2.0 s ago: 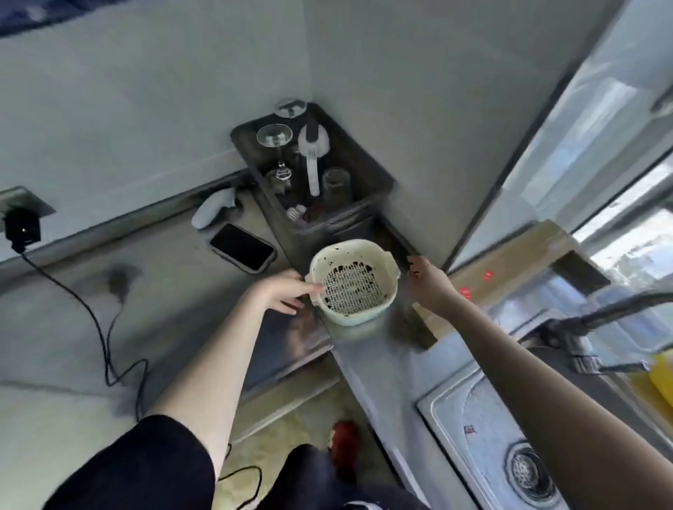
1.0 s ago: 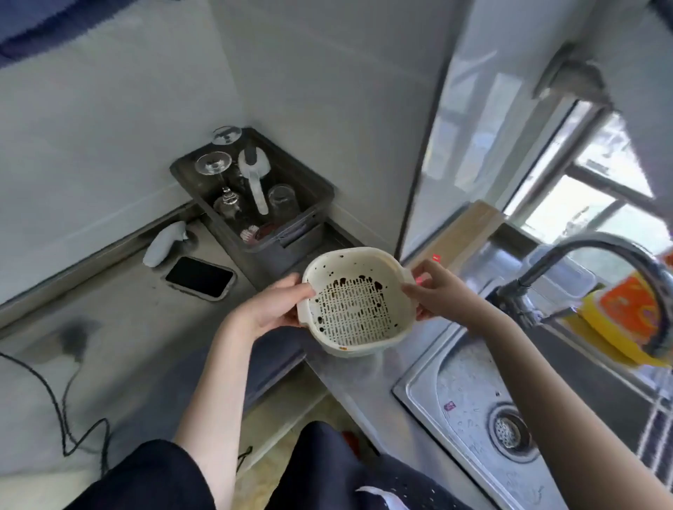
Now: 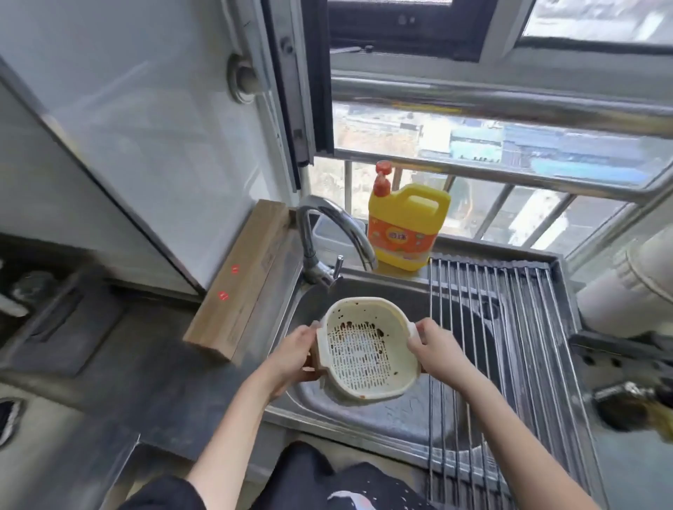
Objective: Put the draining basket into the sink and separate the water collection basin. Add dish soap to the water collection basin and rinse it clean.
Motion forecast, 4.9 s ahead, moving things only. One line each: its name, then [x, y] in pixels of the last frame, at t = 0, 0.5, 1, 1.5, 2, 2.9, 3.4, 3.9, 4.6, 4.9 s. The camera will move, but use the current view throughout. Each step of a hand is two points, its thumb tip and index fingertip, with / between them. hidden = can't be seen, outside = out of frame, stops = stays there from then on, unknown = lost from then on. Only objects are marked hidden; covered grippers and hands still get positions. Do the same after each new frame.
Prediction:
cream draining basket: [368, 347] [377, 315] [385, 314] [390, 324] [372, 322] [381, 313] [411, 327] [426, 341] [420, 333] [420, 333]
mint green draining basket: hidden [341, 329] hidden hidden hidden [330, 344] [326, 344] [339, 332] [399, 382] [416, 378]
clear plastic water collection basin: [342, 395] [321, 320] [317, 292] [342, 349] [345, 308] stops
left hand: [317, 320]/[328, 343] [313, 329]/[306, 334] [296, 328]/[289, 329] [328, 367]/[326, 361] [332, 309]/[340, 325] [303, 320]/[305, 339] [301, 327]/[301, 345] [314, 313]/[316, 328] [369, 348]/[370, 360] [383, 345]/[387, 355]
right hand: [408, 332]/[410, 335] [404, 330]/[399, 334] [424, 327]/[427, 327] [430, 338]/[433, 336] [414, 335]/[415, 334] [408, 333]/[420, 325] [405, 352]/[416, 368] [415, 382]/[413, 388] [401, 413]/[403, 408] [410, 413]/[415, 415]

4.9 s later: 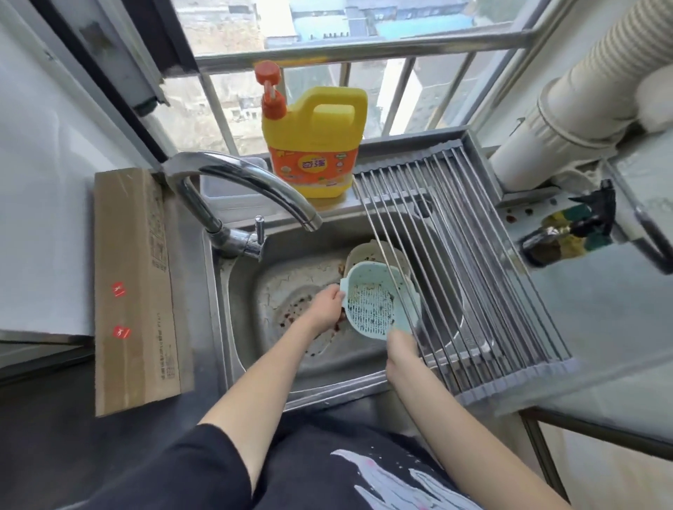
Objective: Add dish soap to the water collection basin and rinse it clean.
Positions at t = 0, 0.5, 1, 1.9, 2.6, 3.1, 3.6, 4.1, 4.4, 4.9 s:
mint green draining basket: [380, 301] [404, 306] [401, 316] stops
clear plastic water collection basin: [302, 319] [302, 319] [313, 309] [324, 307] [315, 359] [306, 246] [301, 153] [312, 146] [307, 149] [307, 193]
red dish soap pump head: [267, 73] [267, 73] [267, 73] [267, 73] [267, 73] [267, 73] [262, 85] [269, 95] [269, 100] [271, 73]
left hand: [343, 290]/[349, 296] [357, 332]/[368, 328] [283, 305]/[284, 290] [290, 316]/[278, 299] [266, 324]/[268, 306] [244, 242]/[244, 223] [230, 208]/[235, 209] [237, 187]/[248, 192] [237, 169]/[240, 150] [245, 233]/[250, 211]
right hand: [391, 338]/[393, 334] [381, 337]/[408, 332] [357, 319]/[359, 303] [358, 308]/[352, 296] [353, 269]/[347, 250] [312, 71]/[289, 51] [242, 61]/[234, 76] [244, 68]/[230, 79] [247, 77]/[230, 86] [261, 20]/[239, 19]

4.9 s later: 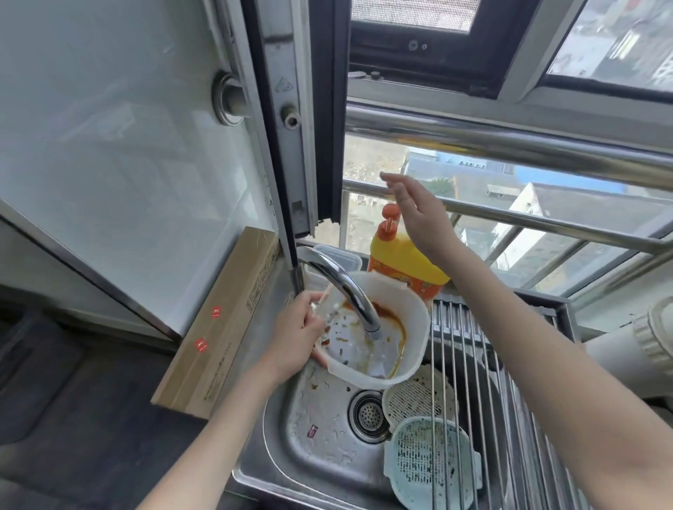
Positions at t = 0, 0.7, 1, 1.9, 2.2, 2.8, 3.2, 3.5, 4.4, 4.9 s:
clear plastic water collection basin: [369, 330] [355, 409] [354, 398] [352, 392] [359, 394] [363, 386] [366, 380] [365, 380] [370, 380] [385, 380]
chrome faucet lever: [332, 314] [332, 314] [334, 318] [337, 327] stops
left hand: [320, 316]/[331, 301] [312, 409]/[317, 375] [313, 404]/[318, 371] [312, 397]/[315, 363] [322, 398]/[324, 363] [320, 396]/[324, 362] [324, 391]/[336, 376] [326, 377]/[332, 378] [344, 358]/[353, 371] [350, 358]/[356, 369]
right hand: [396, 185]/[383, 178] [337, 321]/[330, 297] [337, 307]/[331, 314] [345, 322]/[343, 328] [360, 329]/[345, 320] [396, 351]/[393, 339] [398, 341]/[394, 341] [404, 347]/[397, 343] [379, 388]/[367, 366] [360, 397]/[351, 351]

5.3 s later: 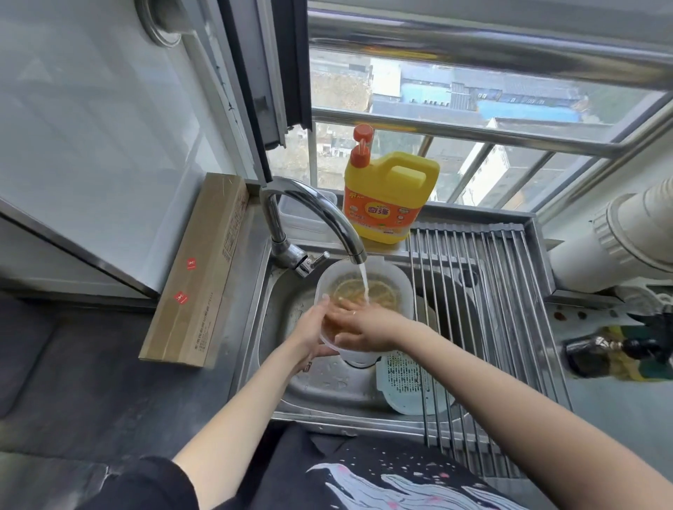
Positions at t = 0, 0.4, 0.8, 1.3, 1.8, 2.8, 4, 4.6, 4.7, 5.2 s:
clear plastic water collection basin: [364, 307] [367, 304] [359, 302] [360, 305] [355, 318] [336, 313] [358, 321] [358, 333] [369, 340] [332, 309]
left hand: [329, 294]/[343, 306] [330, 303]/[343, 304] [334, 313]/[340, 294] [342, 347]/[354, 321] [330, 354]/[331, 327] [312, 349]/[301, 316] [337, 356]/[344, 342] [323, 361]/[325, 327] [332, 360]/[335, 331] [350, 340]/[315, 304]
right hand: [338, 336]/[323, 303] [336, 330]/[330, 319] [362, 304]/[355, 280] [349, 316]/[339, 286] [357, 319]/[357, 294] [338, 356]/[345, 327] [352, 338]/[344, 310] [362, 310]/[350, 312] [356, 307]/[344, 306] [346, 274]/[334, 284]

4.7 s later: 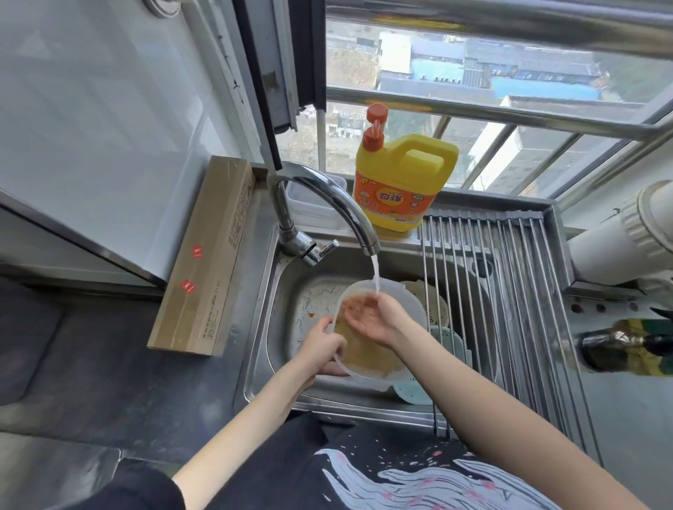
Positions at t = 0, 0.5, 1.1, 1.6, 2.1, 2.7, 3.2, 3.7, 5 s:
clear plastic water collection basin: [379, 331] [341, 300] [356, 303] [369, 304] [379, 298] [384, 272] [358, 303] [372, 300] [351, 317]
left hand: [341, 351]/[344, 321] [360, 332]/[323, 294] [325, 279]/[340, 290] [332, 276]/[348, 285] [363, 253]/[388, 263] [335, 256]/[352, 268] [329, 312]/[334, 308] [341, 304]/[338, 286] [327, 291]/[324, 308]
right hand: [366, 297]/[354, 297] [355, 263]/[343, 274] [385, 272]/[369, 285] [396, 282]/[391, 284] [403, 293]/[379, 291] [433, 246]/[418, 258] [360, 258]/[379, 290] [344, 333]/[334, 303] [350, 324]/[348, 295]

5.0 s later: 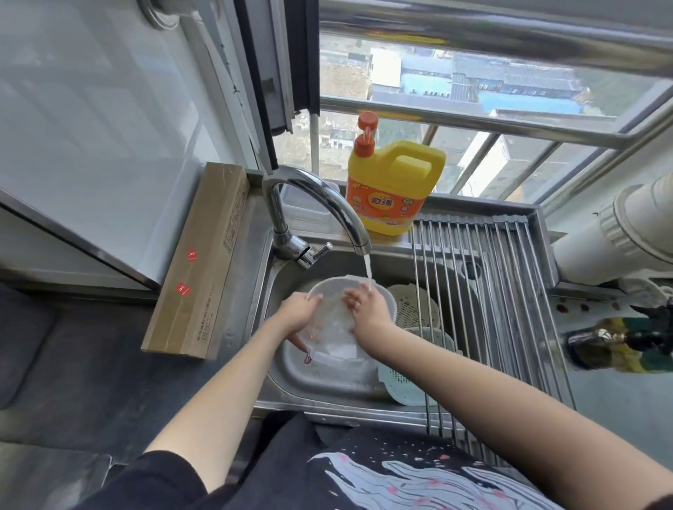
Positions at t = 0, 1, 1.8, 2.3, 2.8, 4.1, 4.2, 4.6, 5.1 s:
clear plastic water collection basin: [345, 319] [362, 287] [371, 271] [364, 265] [359, 287] [354, 299] [345, 299] [342, 306] [331, 324]
left hand: [321, 293]/[318, 310] [332, 298]/[338, 292] [344, 287]/[352, 282] [361, 313]/[370, 306] [334, 298]/[328, 303] [336, 323]/[329, 324] [328, 323]/[331, 317] [313, 333]/[309, 308] [302, 351]/[311, 309]
right hand: [344, 326]/[341, 297] [376, 332]/[372, 321] [392, 315]/[391, 315] [362, 309]/[363, 311] [404, 318]/[411, 316] [375, 323]/[374, 326] [374, 322]/[374, 323] [368, 305]/[384, 282] [380, 329]/[363, 313]

